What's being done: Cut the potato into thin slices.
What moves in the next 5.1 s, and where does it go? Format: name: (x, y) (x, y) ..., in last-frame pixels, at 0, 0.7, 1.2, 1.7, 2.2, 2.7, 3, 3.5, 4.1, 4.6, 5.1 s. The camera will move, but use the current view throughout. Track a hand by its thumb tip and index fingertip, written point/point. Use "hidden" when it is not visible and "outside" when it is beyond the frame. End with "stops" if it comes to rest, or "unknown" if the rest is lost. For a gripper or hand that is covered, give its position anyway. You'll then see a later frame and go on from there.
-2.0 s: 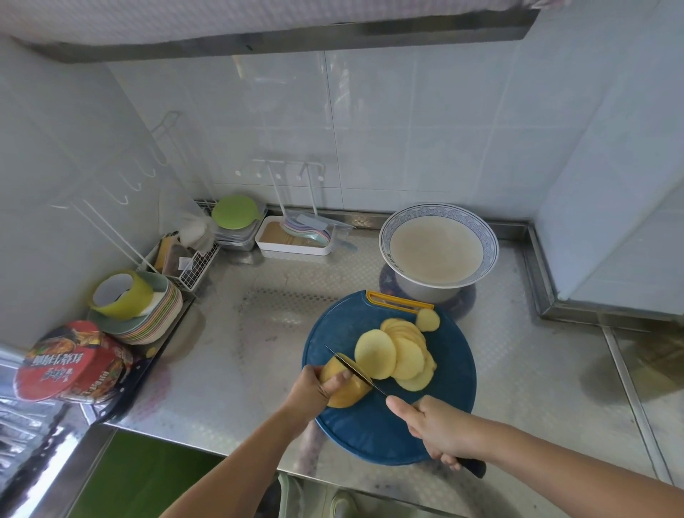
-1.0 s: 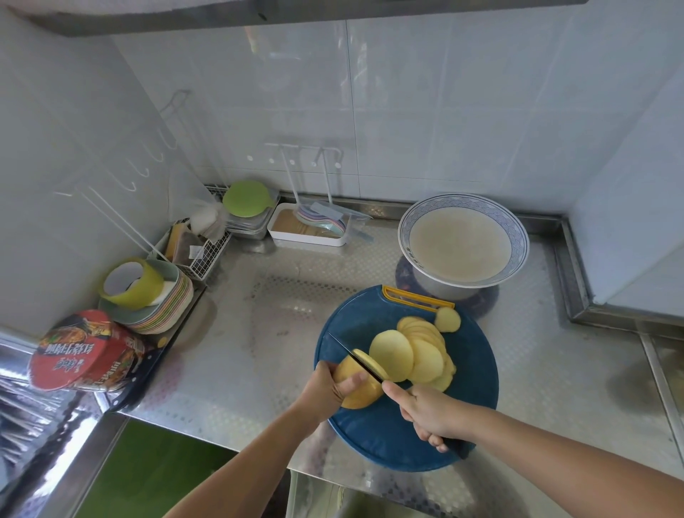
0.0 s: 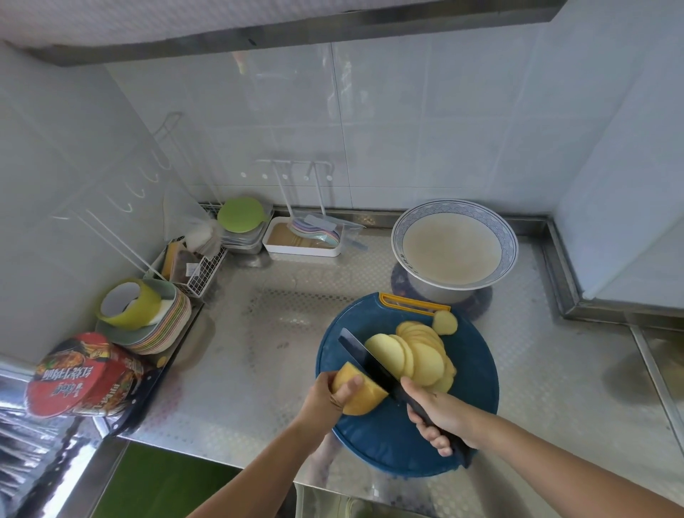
black-handled kitchen knife: (397, 391) (405, 415) (403, 417) (399, 413) (396, 408) (394, 408) (392, 405) (383, 399) (399, 418) (389, 405) (398, 410)
left hand: (363, 376)/(348, 372) (367, 383)/(347, 380) (370, 387)/(348, 380) (370, 387)/(347, 387) (366, 380)/(346, 385) (365, 382)/(347, 385) (365, 381)/(349, 385) (366, 383)/(350, 386) (371, 390)/(347, 384) (375, 382)/(347, 383) (369, 385)/(347, 379)
right hand: (400, 374)/(421, 418) (407, 414)/(446, 446) (405, 418)/(446, 455) (397, 412)/(444, 446) (393, 406)/(439, 439) (389, 404)/(437, 441) (387, 402)/(435, 442) (375, 393)/(421, 441) (398, 419)/(438, 460) (380, 401)/(415, 442) (392, 404)/(432, 448)

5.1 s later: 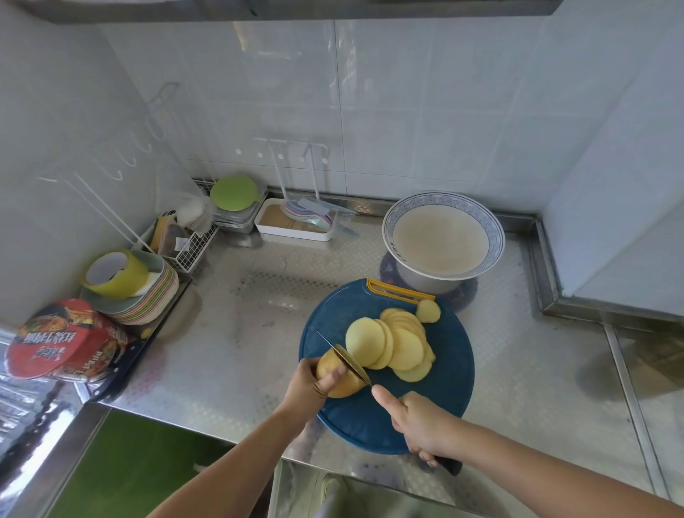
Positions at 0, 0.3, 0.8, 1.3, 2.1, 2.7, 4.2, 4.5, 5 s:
black-handled kitchen knife: (375, 390) (372, 387) (367, 378) (366, 376) (376, 365) (378, 363) (373, 386) (372, 387) (365, 383)
left hand: (350, 364)/(330, 360) (346, 364)/(328, 360) (350, 357)/(328, 359) (355, 358)/(329, 359) (324, 358)/(322, 365) (342, 371)/(325, 357) (334, 357)/(324, 359) stops
right hand: (370, 383)/(405, 426) (368, 384)/(403, 426) (365, 373)/(398, 409) (364, 370)/(393, 409) (376, 344)/(393, 385) (381, 342)/(400, 391) (374, 386)/(418, 413) (371, 388)/(416, 416) (363, 383)/(404, 419)

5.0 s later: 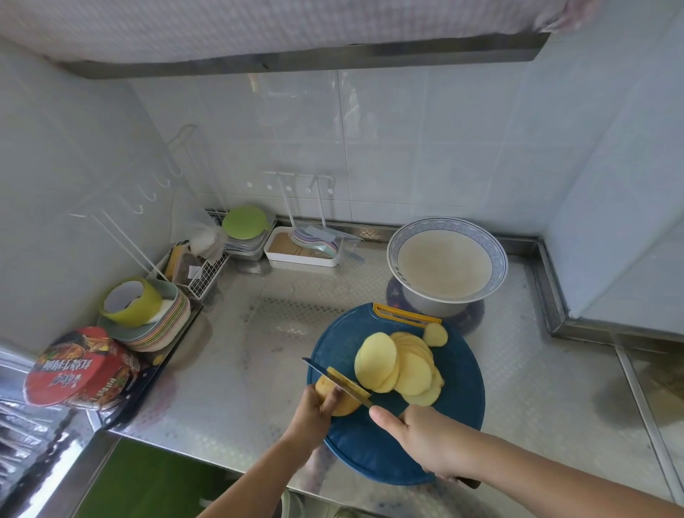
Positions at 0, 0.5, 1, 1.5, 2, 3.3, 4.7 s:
black-handled kitchen knife: (373, 407) (371, 405) (364, 403) (352, 392) (377, 416) (387, 421) (377, 409)
right hand: (371, 407)/(413, 445) (369, 404)/(412, 439) (359, 401)/(401, 440) (345, 385)/(386, 428) (376, 415)/(413, 455) (385, 420)/(424, 461) (375, 399)/(401, 441)

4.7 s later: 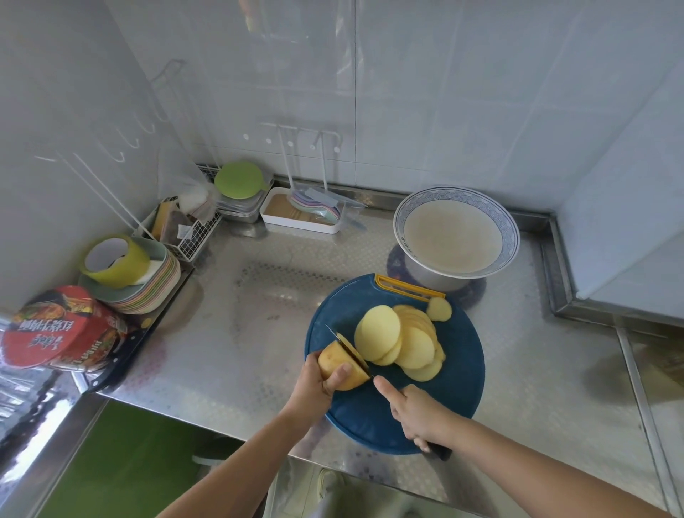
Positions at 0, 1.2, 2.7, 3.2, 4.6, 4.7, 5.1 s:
black-handled kitchen knife: (377, 382) (416, 368) (419, 376) (388, 388) (380, 384) (378, 383) (372, 380)
left hand: (348, 362)/(333, 350) (365, 378)/(367, 314) (368, 376)/(357, 286) (347, 364)/(329, 366) unknown
right hand: (376, 373)/(400, 414) (414, 350)/(442, 390) (413, 365)/(450, 404) (388, 392)/(430, 417) (379, 384)/(421, 414) (377, 382)/(420, 413) (370, 380)/(414, 410)

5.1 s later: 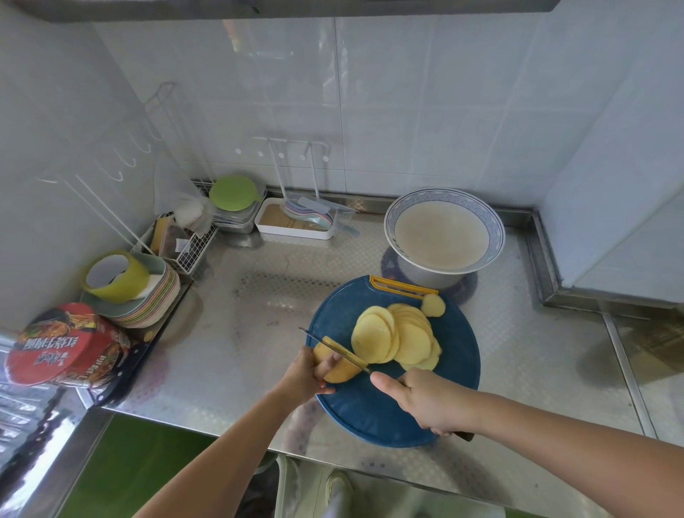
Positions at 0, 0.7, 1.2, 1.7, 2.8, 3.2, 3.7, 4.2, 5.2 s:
black-handled kitchen knife: (371, 374) (351, 359) (373, 381) (361, 370) (374, 386) (366, 376) (365, 379) (368, 380) (367, 374)
left hand: (321, 352)/(324, 347) (335, 371)/(323, 358) (332, 391)/(321, 358) (338, 363)/(325, 351) (334, 382)/(326, 353) (335, 384)/(326, 353) (337, 371)/(326, 351) (334, 373)/(328, 350) (357, 377)/(331, 335)
right hand: (370, 374)/(413, 400) (346, 354)/(386, 392) (370, 377)/(412, 413) (356, 368)/(393, 403) (372, 385)/(409, 420) (360, 373)/(390, 412) (361, 376)/(390, 416) (364, 381)/(395, 418) (363, 372)/(386, 412)

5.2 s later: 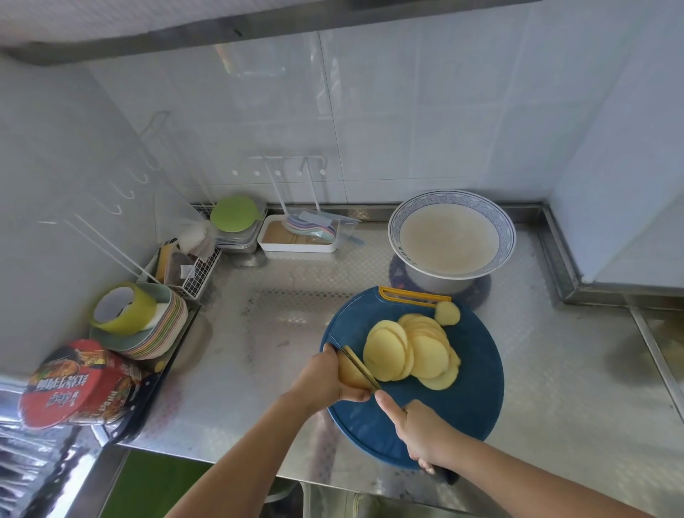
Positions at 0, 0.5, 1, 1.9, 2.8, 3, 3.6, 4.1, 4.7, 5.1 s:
left hand: (373, 397)/(343, 352) (368, 394)/(343, 348) (368, 400)/(343, 359) (362, 381)/(346, 350) (362, 393)/(333, 356) (356, 387)/(328, 357) (349, 368)/(334, 355) (344, 369)/(334, 362) stops
right hand: (379, 391)/(407, 432) (375, 388)/(401, 427) (370, 381)/(400, 426) (371, 379)/(397, 420) (386, 363)/(407, 409) (389, 354)/(413, 405) (381, 390)/(427, 419) (383, 399)/(429, 427) (385, 395)/(433, 423) (373, 384)/(421, 423)

